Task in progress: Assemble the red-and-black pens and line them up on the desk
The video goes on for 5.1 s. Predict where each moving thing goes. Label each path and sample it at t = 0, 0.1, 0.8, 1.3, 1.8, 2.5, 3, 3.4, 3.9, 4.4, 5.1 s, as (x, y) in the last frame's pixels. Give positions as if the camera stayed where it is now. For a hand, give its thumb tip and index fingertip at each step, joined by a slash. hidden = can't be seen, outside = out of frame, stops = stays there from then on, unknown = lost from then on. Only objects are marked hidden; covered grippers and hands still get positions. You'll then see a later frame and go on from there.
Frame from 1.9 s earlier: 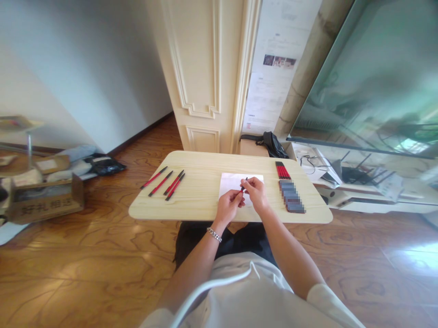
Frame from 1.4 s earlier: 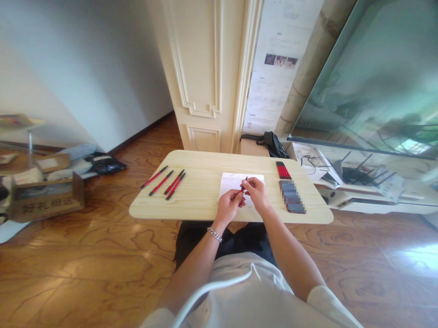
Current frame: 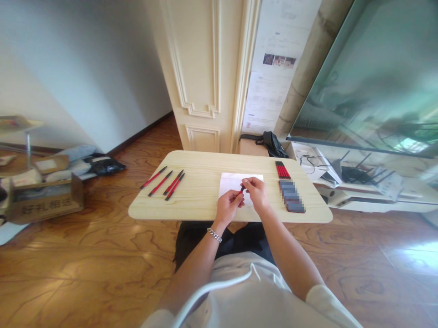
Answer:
red-and-black pen: (241, 191) (241, 191) (239, 191) (244, 187) (265, 189) (267, 190) (261, 186) (250, 185) (251, 189) (251, 190) (269, 189)
left hand: (243, 195)/(243, 195) (243, 194)/(244, 195) (241, 193)/(241, 191) (245, 188)/(245, 186) (230, 194)/(231, 191) (231, 200)/(234, 196) (233, 200)/(236, 199) stops
right hand: (244, 180)/(243, 183) (244, 180)/(244, 184) (246, 182)/(242, 180) (256, 188)/(253, 188) (284, 176)/(272, 183) (279, 176)/(275, 183) (270, 169)/(262, 179) (246, 183)/(245, 186) (244, 189)/(244, 192) (244, 191)/(244, 193) (283, 175)/(273, 185)

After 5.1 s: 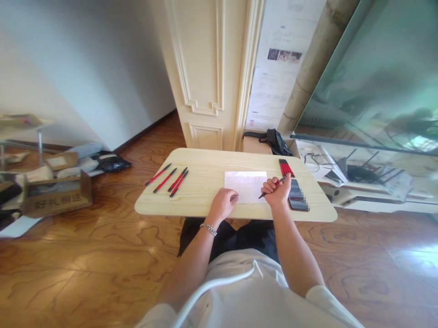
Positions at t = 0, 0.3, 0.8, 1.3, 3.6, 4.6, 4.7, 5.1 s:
red-and-black pen: (272, 187) (274, 187) (262, 182) (245, 186) hidden hidden hidden hidden
left hand: (237, 198)/(240, 197) (236, 198)/(240, 197) (250, 196)/(250, 184) (245, 181)/(242, 184) (248, 195)/(248, 193) (201, 187)/(202, 185) (186, 187)/(187, 186) (183, 190)/(180, 192)
right hand: (288, 173)/(277, 183) (289, 172)/(278, 180) (277, 174)/(276, 174) (253, 195)/(253, 193) (282, 172)/(283, 170) (250, 190)/(248, 190) stops

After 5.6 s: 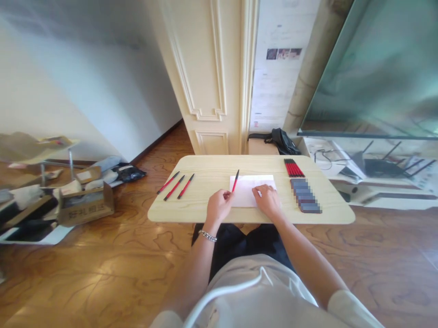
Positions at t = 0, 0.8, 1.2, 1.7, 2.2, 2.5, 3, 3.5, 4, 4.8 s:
red-and-black pen (barrel): (234, 187) (253, 197) (255, 198) (256, 196) (248, 189) stops
black pen grip tip: (237, 174) (251, 187) stops
left hand: (234, 192)/(232, 196) (248, 200)/(248, 203) (248, 200)/(251, 202) (249, 194)/(250, 194) (255, 189)/(253, 191) (252, 190)/(255, 199) (253, 190)/(256, 194) (254, 191)/(256, 192) stops
right hand: (255, 189)/(254, 191) (253, 194)/(252, 196) (258, 186)/(257, 189) (251, 182)/(252, 189) (254, 175)/(250, 180) (253, 177)/(249, 183) (254, 176)/(251, 178) stops

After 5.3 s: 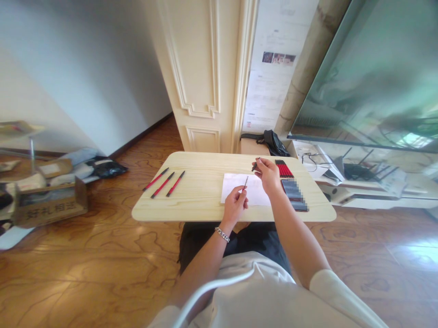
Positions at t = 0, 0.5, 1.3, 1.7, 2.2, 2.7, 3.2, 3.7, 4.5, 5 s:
red-and-black pen (barrel): (240, 195) (228, 196) (231, 196) (231, 196) (235, 194) (231, 196) (240, 203) (243, 204) (240, 207) (239, 197)
black pen grip tip: (255, 167) (250, 175) (241, 188) stops
thin pen ink refill: (246, 182) (229, 183) (235, 183) (235, 184) (243, 180) (248, 191) stops
left hand: (247, 191)/(247, 189) (233, 188)/(233, 186) (238, 190)/(239, 188) (238, 190)/(238, 188) (241, 191)/(241, 188) (239, 190)/(240, 187) (243, 190)/(241, 187) (247, 193)/(246, 188) (240, 191)/(240, 187) (238, 191)/(235, 185)
right hand: (258, 161)/(256, 161) (238, 186)/(239, 188) (245, 180)/(247, 186) (245, 186)/(247, 191) (249, 171)/(246, 174) (247, 185)/(248, 185) (243, 191)/(244, 200) (245, 192)/(241, 198) (248, 189)/(247, 191) (238, 205)/(240, 192)

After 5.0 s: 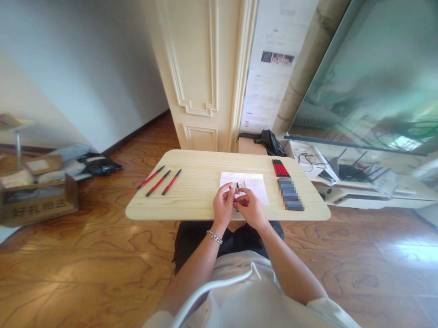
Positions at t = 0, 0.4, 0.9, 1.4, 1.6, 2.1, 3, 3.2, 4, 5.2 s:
red-and-black pen (barrel): (236, 196) (254, 185) (253, 188) (254, 189) (253, 187) (245, 193) (235, 194) (238, 195) (241, 198) (238, 196)
left hand: (235, 190)/(233, 184) (244, 195)/(243, 191) (245, 198)/(247, 196) (243, 196)/(243, 193) (243, 197)/(243, 194) (242, 195)/(243, 190) (237, 194)/(242, 191) (242, 197)/(246, 193) (247, 198)/(249, 202) (241, 196)/(244, 193)
right hand: (235, 204)/(237, 191) (254, 189)/(254, 185) (256, 189)/(255, 190) (266, 185)/(263, 185) (253, 187)/(254, 187) (245, 190)/(243, 193) (249, 189)/(247, 189) (251, 186)/(247, 183) (246, 193)/(245, 191) (245, 185)/(246, 186)

